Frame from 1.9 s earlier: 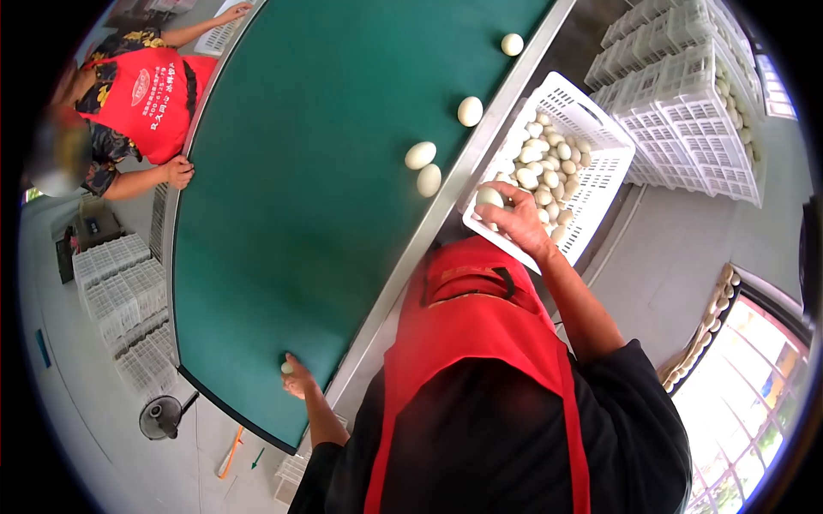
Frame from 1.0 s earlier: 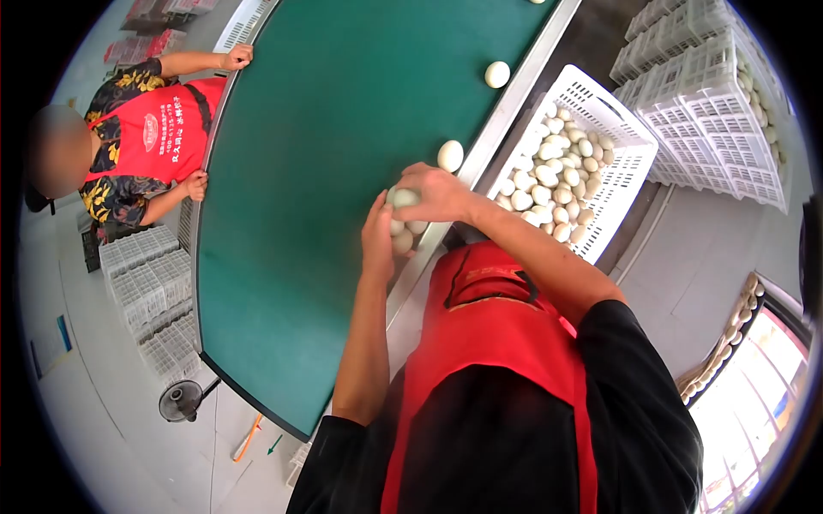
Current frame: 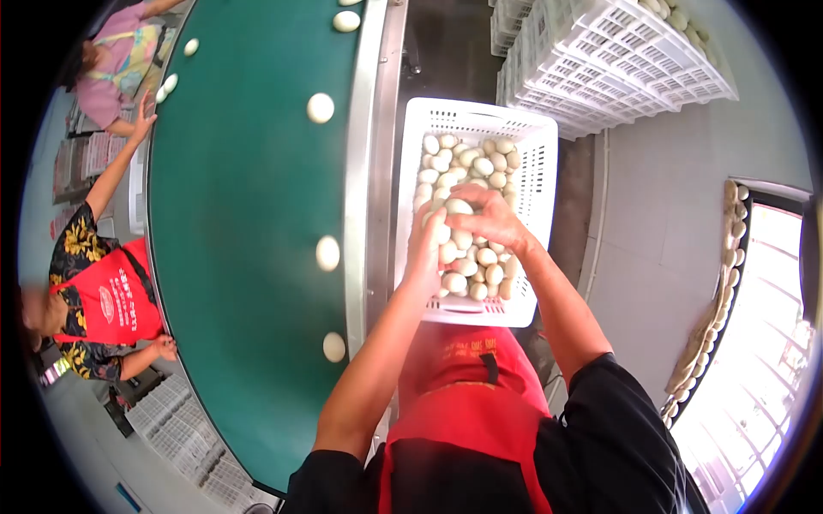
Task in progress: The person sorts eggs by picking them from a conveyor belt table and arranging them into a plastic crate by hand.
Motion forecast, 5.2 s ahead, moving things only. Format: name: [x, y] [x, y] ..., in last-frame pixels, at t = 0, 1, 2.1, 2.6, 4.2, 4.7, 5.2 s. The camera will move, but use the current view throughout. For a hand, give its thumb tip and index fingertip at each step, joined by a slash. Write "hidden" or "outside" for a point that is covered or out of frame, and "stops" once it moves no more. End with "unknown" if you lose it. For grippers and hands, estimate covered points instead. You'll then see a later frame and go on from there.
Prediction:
pale duck egg: [334, 347] [334, 347] [308, 383] [357, 321] hidden hidden hidden
pale duck egg: [328, 253] [328, 253] hidden [415, 335] hidden hidden hidden
pale duck egg: [320, 108] [320, 108] hidden [366, 353] hidden hidden hidden
handful of pale duck eggs: hidden hidden [314, 140] [314, 140] [283, 313] [298, 275] [325, 260]
left hand: [439, 210]/[434, 203] [458, 316]/[458, 303] [320, 368]/[311, 360] [368, 316]/[358, 301] [390, 439]/[388, 448] [388, 442]/[388, 447] [385, 445]/[386, 449]
right hand: [450, 220]/[450, 200] [491, 221]/[493, 209] [321, 246]/[316, 228] [389, 320]/[373, 311] [319, 314]/[291, 299] [327, 278]/[302, 259] [355, 261]/[328, 239]

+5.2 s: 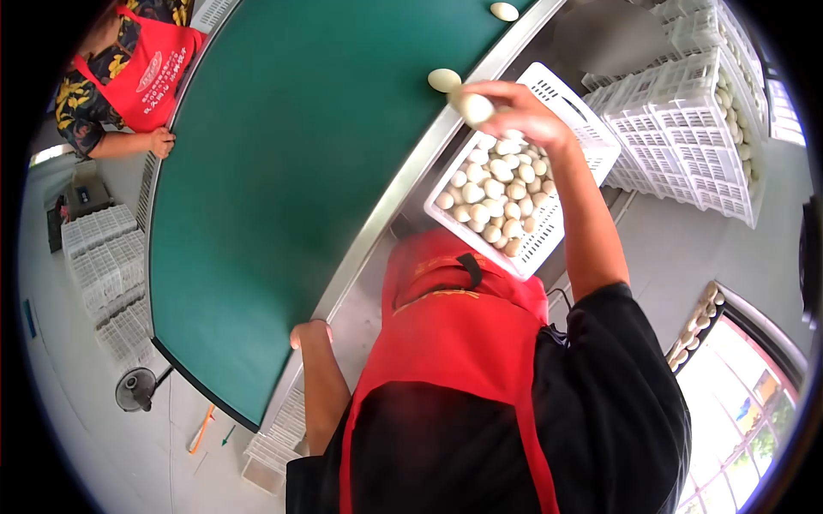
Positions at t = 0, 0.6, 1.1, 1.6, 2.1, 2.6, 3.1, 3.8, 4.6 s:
handful of pale duck eggs: [475, 108] [499, 183] hidden hidden hidden hidden hidden hidden hidden
pale duck egg: [444, 80] [444, 80] [444, 80] [504, 112] [542, 137] hidden hidden hidden hidden
pale duck egg: [504, 12] [504, 12] [504, 12] [441, 63] [520, 115] [546, 160] hidden hidden hidden
handful of pale duck eggs: hidden hidden hidden hidden outside outside [510, 1] [498, 3] [520, 165]
left hand: [324, 344]/[321, 349] [325, 342]/[320, 347] [326, 344]/[327, 352] [325, 341]/[328, 351] [321, 338]/[328, 344] [304, 334]/[308, 326] stops
right hand: [482, 129]/[461, 101] [496, 194]/[496, 174] [428, 135]/[429, 113] [446, 82]/[444, 61] [525, 132]/[518, 118] [536, 166]/[543, 164] [477, 27]/[483, 9] [502, 11]/[501, 4] [513, 163]/[520, 152]

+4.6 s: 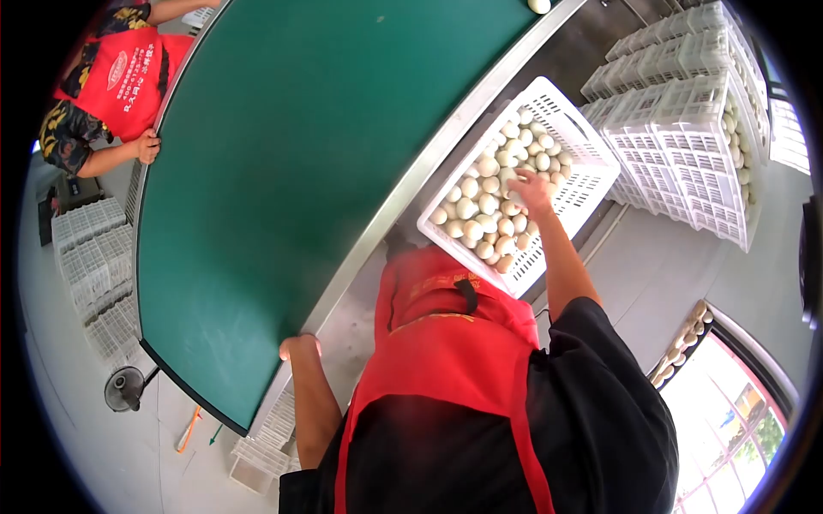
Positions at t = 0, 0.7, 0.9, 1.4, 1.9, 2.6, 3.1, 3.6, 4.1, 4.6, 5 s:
pale duck egg: [539, 4] [539, 4] [539, 4] [480, 41] [533, 175] hidden hidden hidden hidden hidden hidden
handful of pale duck eggs: hidden hidden hidden hidden hidden outside outside outside outside [469, 29] [440, 56]
right hand: [509, 180]/[516, 167] [524, 113]/[533, 100] [508, 45]/[529, 23] [494, 45]/[495, 30] [526, 176]/[539, 166] [516, 35]/[527, 11] [468, 51]/[465, 46] [520, 20]/outside outside [464, 42]/[470, 22] [422, 81]/[432, 55]

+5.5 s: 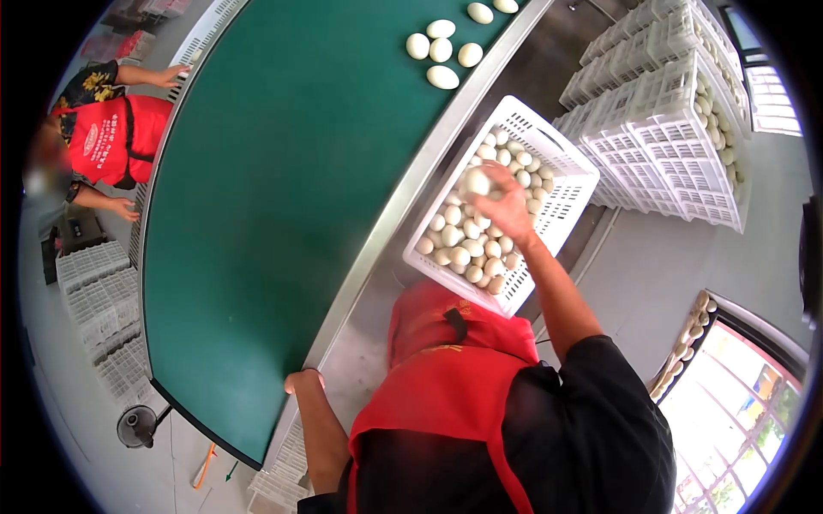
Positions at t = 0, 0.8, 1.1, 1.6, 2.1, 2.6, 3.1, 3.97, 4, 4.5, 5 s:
handful of pale duck eggs: [445, 69] [445, 69] [445, 69] [351, 143] [393, 115] [503, 149] hidden hidden hidden hidden hidden
handful of pale duck eggs: [480, 13] [480, 13] [480, 13] [480, 13] [480, 13] [480, 13] [480, 13] [294, 257] [292, 263] [328, 287] [505, 162]
left hand: [290, 384]/[296, 377] [294, 384]/[298, 376] [295, 381]/[296, 373] [293, 379]/[300, 371] [294, 378]/[299, 370] [294, 381]/[298, 373] [293, 384]/[298, 377] [320, 388]/[322, 397] [319, 389]/[320, 398] [312, 395]/[313, 404] [300, 379]/[306, 374]
right hand: [466, 199]/[474, 173] [528, 156]/[531, 145] [420, 132]/[419, 91] [377, 177]/[370, 143] [384, 181]/[382, 147] [495, 162]/[510, 150] [412, 149]/[408, 108] [309, 275]/[305, 249] [310, 282]/[305, 257] [342, 305]/[333, 291] [498, 168]/[506, 156]

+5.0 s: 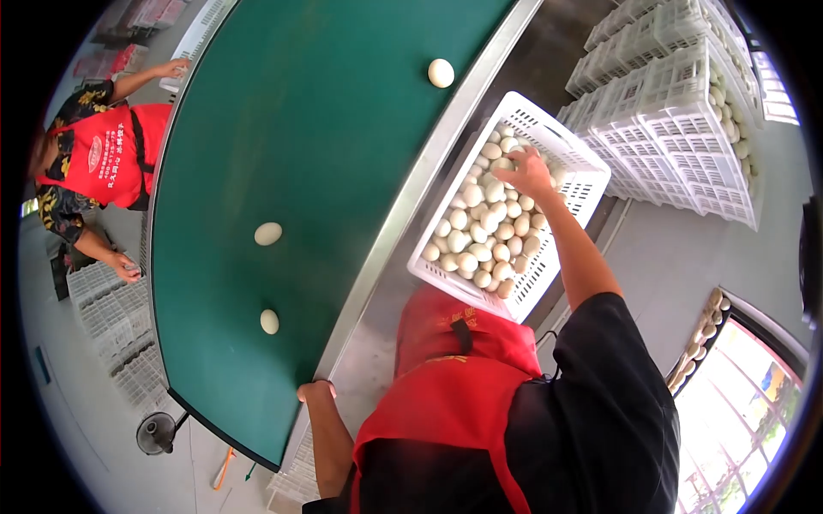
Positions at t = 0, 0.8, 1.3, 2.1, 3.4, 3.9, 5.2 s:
pale duck egg: [267, 234] [267, 234] [267, 234] [203, 326] [510, 191] hidden hidden
pale duck egg: [441, 73] [359, 127] hidden hidden hidden hidden hidden
handful of pale duck eggs: hidden hidden hidden hidden [419, 62] [419, 62] [357, 158]
left hand: [312, 387]/[319, 382] [302, 396]/[316, 390] [301, 392]/[300, 402] [252, 288]/[237, 292] [368, 333]/[375, 328] [297, 394]/[305, 384] [303, 403]/[309, 391]
right hand: [499, 173]/[507, 158] [391, 122]/[391, 97] [354, 171]/[335, 163] [424, 277]/[420, 265] [494, 188]/[493, 183] [474, 193]/[482, 176] [350, 203]/[331, 192]

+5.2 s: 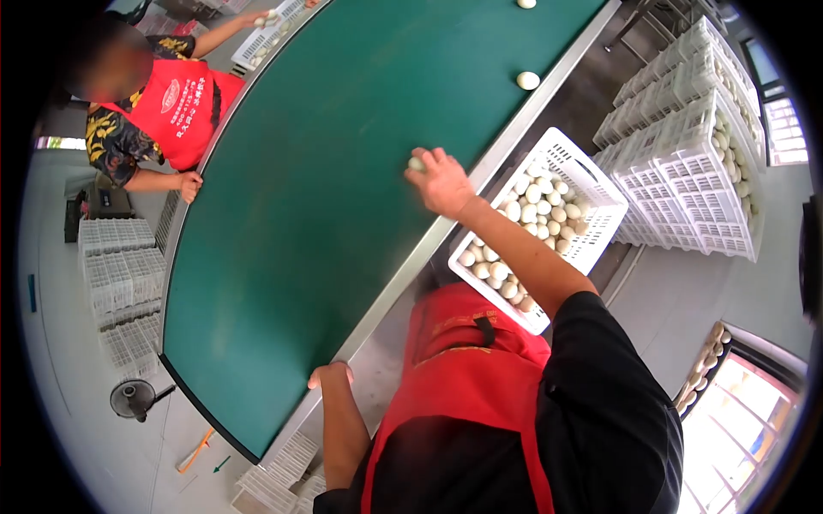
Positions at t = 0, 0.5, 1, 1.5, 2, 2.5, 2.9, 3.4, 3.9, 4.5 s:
handful of pale duck eggs: [417, 164] [474, 120] [483, 114] [556, 218] [555, 186] hidden hidden hidden hidden hidden
handful of pale duck eggs: hidden hidden hidden [550, 72] [550, 72] [550, 72] [518, 100] [515, 74] [495, 89] [484, 109]
right hand: [426, 183]/[413, 169] [468, 135]/[477, 109] [487, 122]/[486, 109] [557, 215]/[557, 208] [555, 184]/[568, 179] [577, 185]/[583, 180] [502, 108]/[508, 91] [521, 89]/[516, 60] [511, 106]/[488, 84] [488, 120]/[477, 104]

